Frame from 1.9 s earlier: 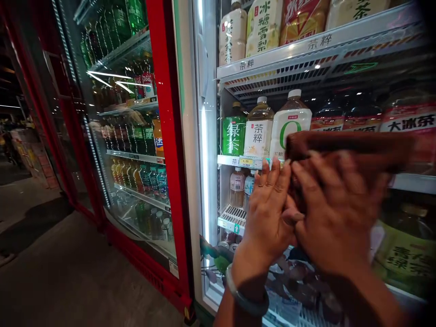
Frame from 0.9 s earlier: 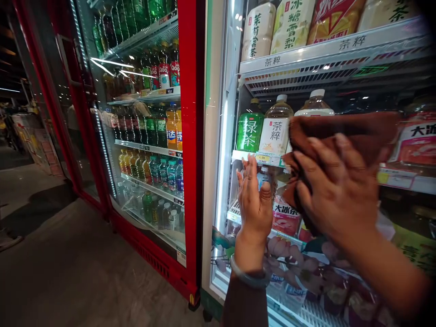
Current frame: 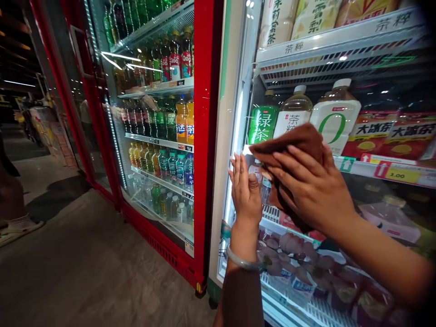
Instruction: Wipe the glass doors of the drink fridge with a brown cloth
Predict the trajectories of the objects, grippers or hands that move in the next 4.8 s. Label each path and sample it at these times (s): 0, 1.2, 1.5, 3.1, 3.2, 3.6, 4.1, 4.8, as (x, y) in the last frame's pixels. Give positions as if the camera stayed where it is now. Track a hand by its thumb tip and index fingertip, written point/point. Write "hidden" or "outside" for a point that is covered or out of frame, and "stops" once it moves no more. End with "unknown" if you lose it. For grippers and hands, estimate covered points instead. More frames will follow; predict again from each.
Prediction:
brown cloth: (290, 162) (412, 191) outside outside outside outside outside outside
left hand: (252, 176)/(243, 154) (352, 197)/(334, 161) outside unknown
right hand: (274, 185)/(266, 170) (370, 226)/(372, 199) outside unknown

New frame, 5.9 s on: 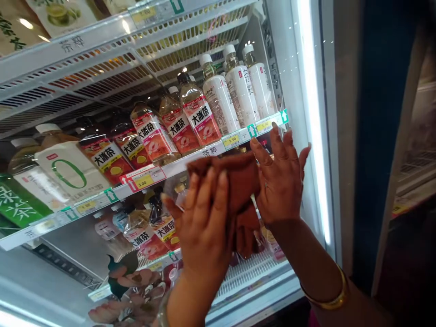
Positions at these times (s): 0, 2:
brown cloth: (228, 191) (321, 132)
left hand: (232, 206)/(225, 176) (307, 165)/(329, 102)

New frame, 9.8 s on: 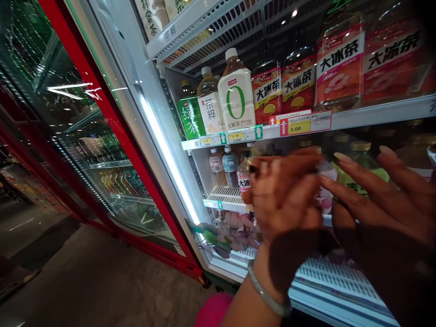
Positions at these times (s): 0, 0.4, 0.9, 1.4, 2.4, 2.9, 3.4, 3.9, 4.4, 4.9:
brown cloth: (283, 177) (303, 182) (282, 178) (324, 179) (316, 179) (319, 183) (321, 179) (327, 177) (404, 185) outside
left hand: (299, 197)/(305, 176) (311, 200)/(317, 179) (294, 192)/(297, 169) (326, 196)/(339, 176) (322, 200)/(334, 176) (328, 206)/(346, 186) (336, 204)/(346, 180) (343, 200)/(355, 176) (410, 211)/outside outside
right hand: (347, 195)/(324, 187) (342, 196)/(327, 185) (351, 196)/(362, 161) (349, 185)/(352, 154) (344, 185)/(365, 154) (350, 186)/(361, 152) (348, 185)/(357, 155) (362, 187)/(372, 154) (432, 187)/outside outside

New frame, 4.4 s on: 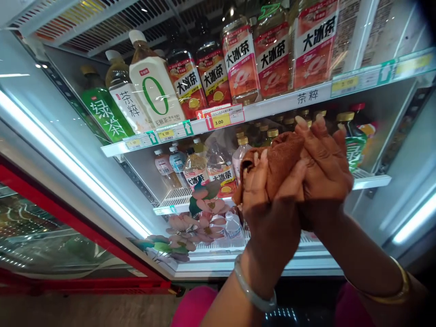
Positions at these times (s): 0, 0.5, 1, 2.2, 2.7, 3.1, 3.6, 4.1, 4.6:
brown cloth: (276, 165) (291, 160) (313, 162) hidden (354, 147) (355, 166) (410, 161) (403, 161) (426, 160)
left hand: (283, 184)/(292, 161) (298, 182)/(312, 156) (316, 187)/(339, 155) unknown
right hand: (293, 163)/(294, 137) (311, 164)/(303, 140) (334, 156)/(344, 120) (388, 179)/(420, 113) (342, 170)/(340, 138) (342, 173)/(332, 153) (384, 161)/(393, 134) (388, 162)/(387, 138) (388, 164)/(410, 135)

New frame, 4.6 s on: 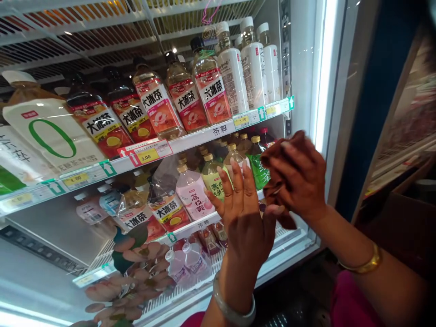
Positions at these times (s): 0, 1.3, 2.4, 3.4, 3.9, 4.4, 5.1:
brown cloth: (285, 174) (288, 205) (291, 211) (244, 223) (219, 247) (220, 276) (212, 248)
left hand: (279, 206)/(244, 167) (284, 227)/(270, 203) (272, 235)/(260, 213) (209, 264)/(194, 242) (201, 280)/(192, 257) (205, 289)/(194, 263) (203, 276)/(192, 250)
right hand: (274, 178)/(271, 161) (287, 214)/(280, 199) (283, 221)/(274, 211) (239, 241)/(230, 222) (219, 261)/(204, 255) (229, 275)/(210, 286) (222, 265)/(198, 266)

